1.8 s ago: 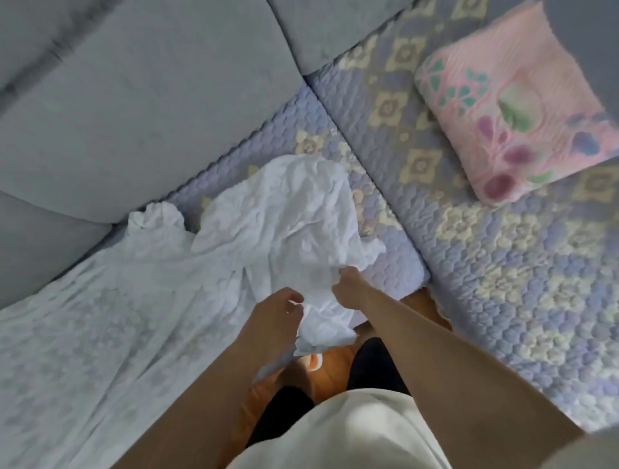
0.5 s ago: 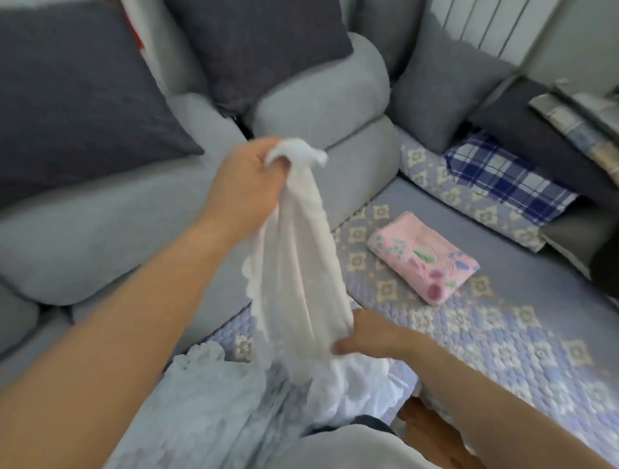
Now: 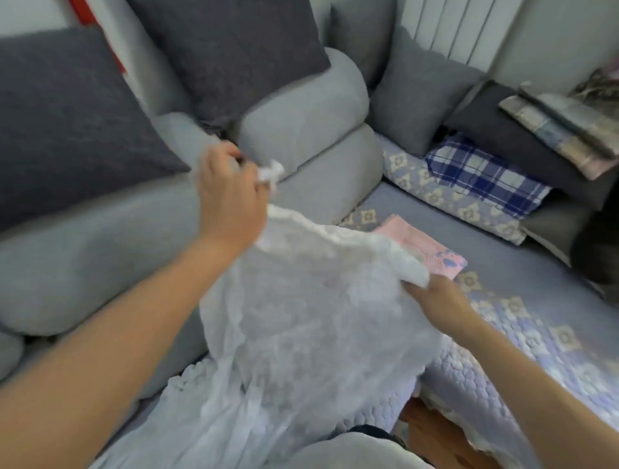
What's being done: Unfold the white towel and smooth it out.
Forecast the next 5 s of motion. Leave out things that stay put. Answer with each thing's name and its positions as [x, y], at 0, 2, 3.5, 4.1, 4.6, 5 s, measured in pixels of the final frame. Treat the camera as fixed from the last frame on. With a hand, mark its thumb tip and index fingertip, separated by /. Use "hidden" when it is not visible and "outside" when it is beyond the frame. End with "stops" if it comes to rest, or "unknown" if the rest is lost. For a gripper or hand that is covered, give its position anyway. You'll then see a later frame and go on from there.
white lace towel: [295, 343] [410, 270] [438, 402] outside outside outside
left hand: [259, 181]/[252, 184] [406, 201]/[404, 181] [531, 320]/[517, 324] [449, 402]/[455, 399] outside outside
right hand: [404, 279]/[406, 291] [535, 292]/[530, 293] [544, 212]/[536, 207] [482, 256]/[500, 253] outside outside

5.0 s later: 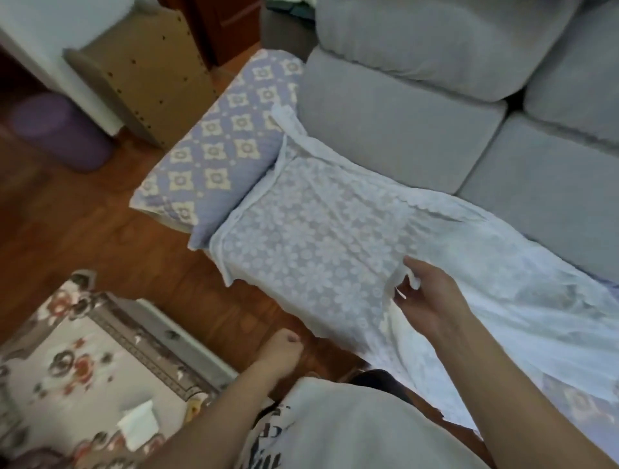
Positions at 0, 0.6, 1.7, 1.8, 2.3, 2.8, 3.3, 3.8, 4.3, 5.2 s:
white lace towel: [397, 247] [317, 217] [326, 220] [345, 224] [387, 210] [378, 148] [383, 136] [375, 136] [372, 138] [382, 102]
left hand: [300, 346]/[307, 343] [207, 259]/[207, 263] [233, 192]/[241, 209] [273, 206]/[281, 216] [330, 191]/[350, 184] [336, 162]/[345, 175] [345, 161]/[348, 163] [345, 154]/[346, 162] [341, 169]/[349, 172] [557, 57]/[531, 52]
right hand: [399, 263]/[404, 262] [298, 267]/[296, 271] [461, 248]/[444, 248] [503, 218]/[482, 227] [444, 217]/[434, 216] [377, 162]/[372, 151] [342, 167]/[340, 148] [331, 167]/[328, 158] [304, 175]/[335, 156] outside

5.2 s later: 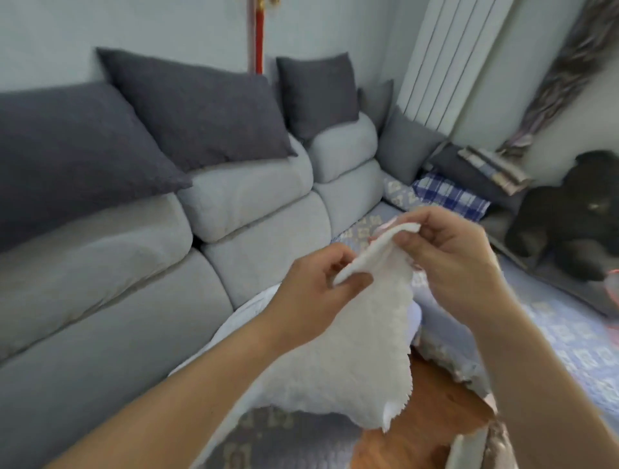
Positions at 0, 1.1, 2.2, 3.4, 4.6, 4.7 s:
white lace towel: [334, 353] [346, 313] [362, 259] [387, 73] [447, 173] [439, 173]
left hand: [367, 272]/[357, 277] [333, 216]/[339, 200] [377, 209]/[362, 199] outside [463, 123]/[475, 99] [423, 98]/[434, 98]
right hand: [394, 234]/[389, 233] [422, 161]/[420, 162] outside outside outside outside

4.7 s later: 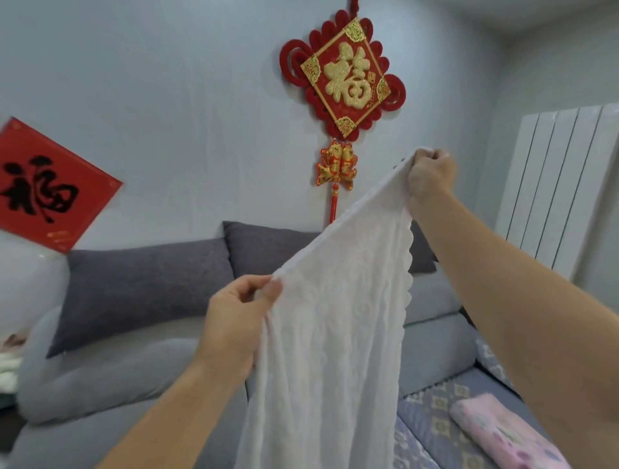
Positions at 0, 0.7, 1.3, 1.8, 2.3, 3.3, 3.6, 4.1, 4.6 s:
white lace towel: [334, 338] [316, 392] [334, 417] [379, 388] [382, 385] [347, 362] [367, 361] [370, 392] [360, 393]
left hand: [280, 283]/[284, 284] [324, 282]/[330, 282] [303, 340]/[317, 333] [328, 310]/[342, 307] [345, 317]/[365, 316] [328, 335]/[316, 351] [362, 360]/[353, 367] [343, 390]/[334, 408] [343, 429]/[350, 429]
right hand: [423, 159]/[417, 158] [299, 276]/[297, 276] [343, 277]/[338, 281] [408, 242]/[401, 245] [398, 245]/[396, 256] [423, 216]/[421, 226] [410, 204]/[408, 212] [446, 232]/[445, 241] [428, 234]/[425, 242]

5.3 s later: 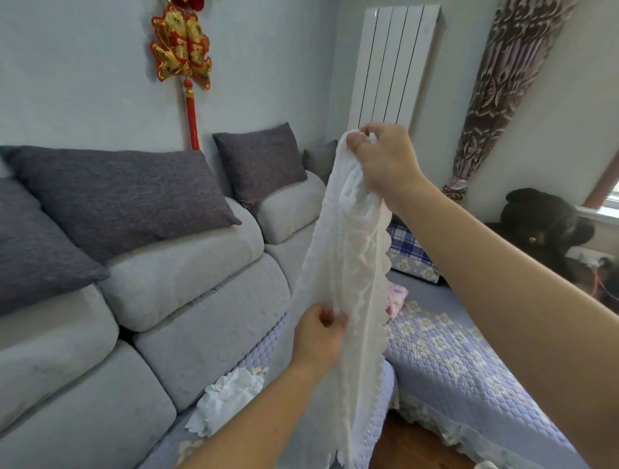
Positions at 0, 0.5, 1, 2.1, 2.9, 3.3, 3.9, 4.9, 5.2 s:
white lace towel: [348, 314] [352, 333] [354, 334] [363, 337] [355, 321] [355, 330] [332, 339] [323, 342] [323, 343]
left hand: [346, 314]/[337, 320] [356, 344]/[359, 349] [313, 327]/[326, 339] [365, 355]/[371, 350] [311, 319]/[317, 323] [282, 317]/[277, 331] [271, 318]/[276, 316] [272, 360]/[286, 343] [278, 350]/[297, 337]
right hand: [353, 130]/[348, 145] [389, 144]/[385, 160] [399, 137]/[394, 151] [378, 165]/[372, 178] [365, 148]/[366, 160] [407, 149]/[403, 161] [403, 145]/[398, 154] [356, 157]/[354, 167] [329, 169]/[327, 176]

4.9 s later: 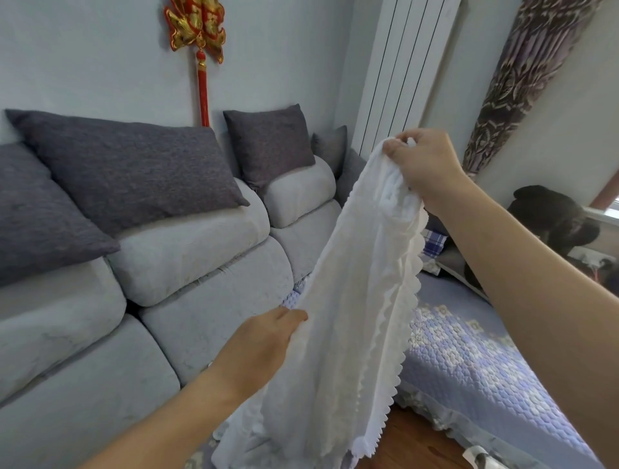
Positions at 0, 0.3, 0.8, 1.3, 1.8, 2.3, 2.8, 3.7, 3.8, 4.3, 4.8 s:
white lace towel: [343, 324] [341, 325] [355, 325] [354, 321] [364, 323] [330, 313] [284, 276] [295, 341] [299, 353] [276, 368] [270, 365]
left hand: [288, 339]/[303, 323] [292, 330]/[311, 318] [327, 347]/[361, 345] [352, 349]/[380, 359] [364, 355]/[351, 371] [276, 265]/[251, 270] [157, 167]/[141, 169] [298, 236]/[277, 228] [282, 274]/[272, 261] [222, 309]/[253, 304] [192, 334]/[210, 328]
right hand: [388, 139]/[384, 150] [360, 149]/[357, 157] [373, 157]/[369, 169] [370, 159]/[369, 171] [400, 154]/[393, 161] [429, 146]/[425, 146] [380, 176]/[373, 175] [289, 236]/[304, 245] [299, 247]/[316, 260] [295, 251]/[303, 265] [290, 254]/[294, 267]

